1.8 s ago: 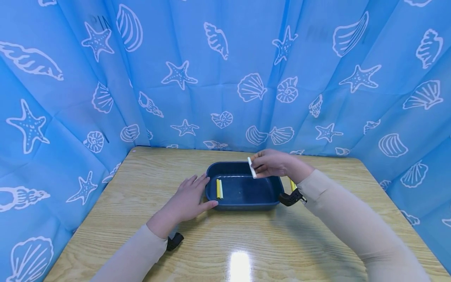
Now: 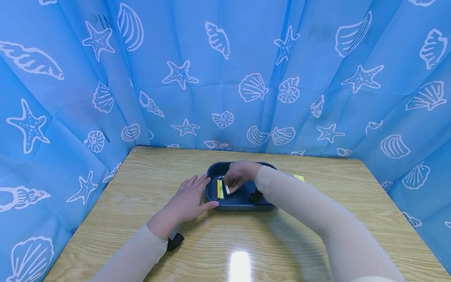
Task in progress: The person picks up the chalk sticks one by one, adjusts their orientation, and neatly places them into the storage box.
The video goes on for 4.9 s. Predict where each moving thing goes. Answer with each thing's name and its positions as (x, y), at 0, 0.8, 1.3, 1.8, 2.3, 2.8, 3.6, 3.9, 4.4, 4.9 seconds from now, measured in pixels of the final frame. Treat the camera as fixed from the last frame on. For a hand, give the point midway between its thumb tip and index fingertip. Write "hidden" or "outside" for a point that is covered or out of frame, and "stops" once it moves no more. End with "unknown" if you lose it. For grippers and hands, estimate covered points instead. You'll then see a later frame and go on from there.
right hand: (223, 186) (223, 186) (227, 182) (237, 180) (248, 176) (267, 176) (294, 179) (300, 180) (304, 180) (305, 183)

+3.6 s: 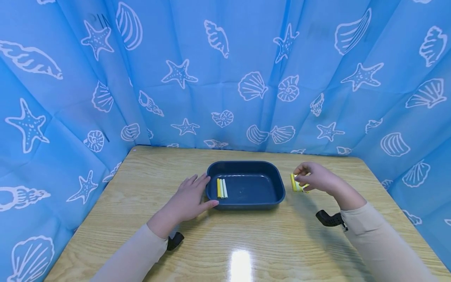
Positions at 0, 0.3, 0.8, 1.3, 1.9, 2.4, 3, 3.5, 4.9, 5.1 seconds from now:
yellow chalk stick: (306, 186) (306, 186) (306, 186) (306, 183) (306, 183) (308, 184) (310, 183) (306, 177) (270, 170) (265, 169)
right hand: (293, 178) (300, 178) (304, 179) (305, 181) (305, 181) (306, 182) (307, 179) (303, 171) (268, 165) (262, 166)

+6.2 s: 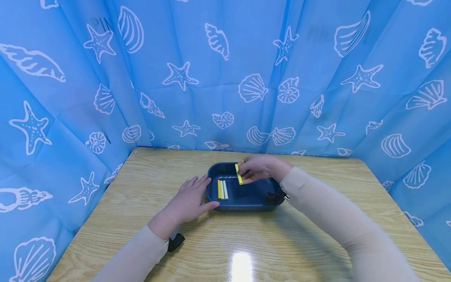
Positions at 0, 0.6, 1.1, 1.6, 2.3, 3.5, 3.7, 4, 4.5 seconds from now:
yellow chalk stick: (239, 174) (233, 177) (232, 186) (231, 187) stops
right hand: (237, 172) (230, 176) (228, 186) (227, 186) (229, 181) (252, 177) (256, 178) (263, 179) (273, 179)

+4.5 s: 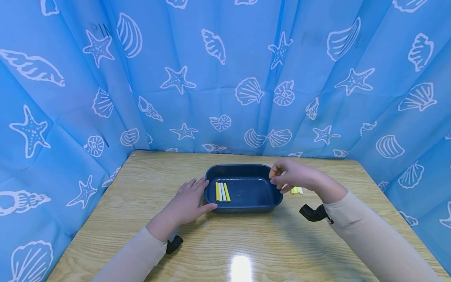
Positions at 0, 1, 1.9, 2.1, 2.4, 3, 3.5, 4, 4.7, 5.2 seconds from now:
white chalk stick: (301, 190) (301, 190) (301, 190) (299, 185) (299, 186) (300, 186) (303, 187) (304, 184) (295, 174) (282, 169)
right hand: (270, 180) (291, 180) (299, 180) (299, 181) (299, 182) (299, 184) (301, 186) (302, 181) (293, 171) (279, 166)

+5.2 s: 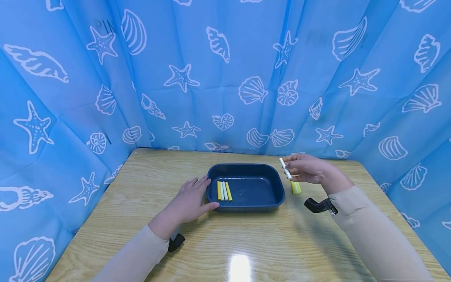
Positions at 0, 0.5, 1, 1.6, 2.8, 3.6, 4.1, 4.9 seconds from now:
white chalk stick: (285, 168) (267, 170) (252, 170) (241, 178) (239, 191) (231, 191) stops
right hand: (281, 166) (263, 167) (250, 168) (238, 176) (232, 185) (246, 174) (260, 175) (281, 176)

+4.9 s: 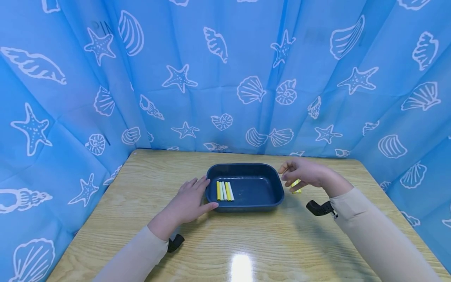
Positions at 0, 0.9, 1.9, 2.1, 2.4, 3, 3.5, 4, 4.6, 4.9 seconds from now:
yellow chalk stick: (298, 186) (298, 186) (298, 185) (299, 185) (300, 185) (303, 184) (300, 179) (295, 174) (284, 170) (275, 170)
right hand: (280, 176) (297, 178) (298, 181) (299, 182) (298, 183) (299, 182) (296, 175) (292, 171) (281, 167) (272, 167)

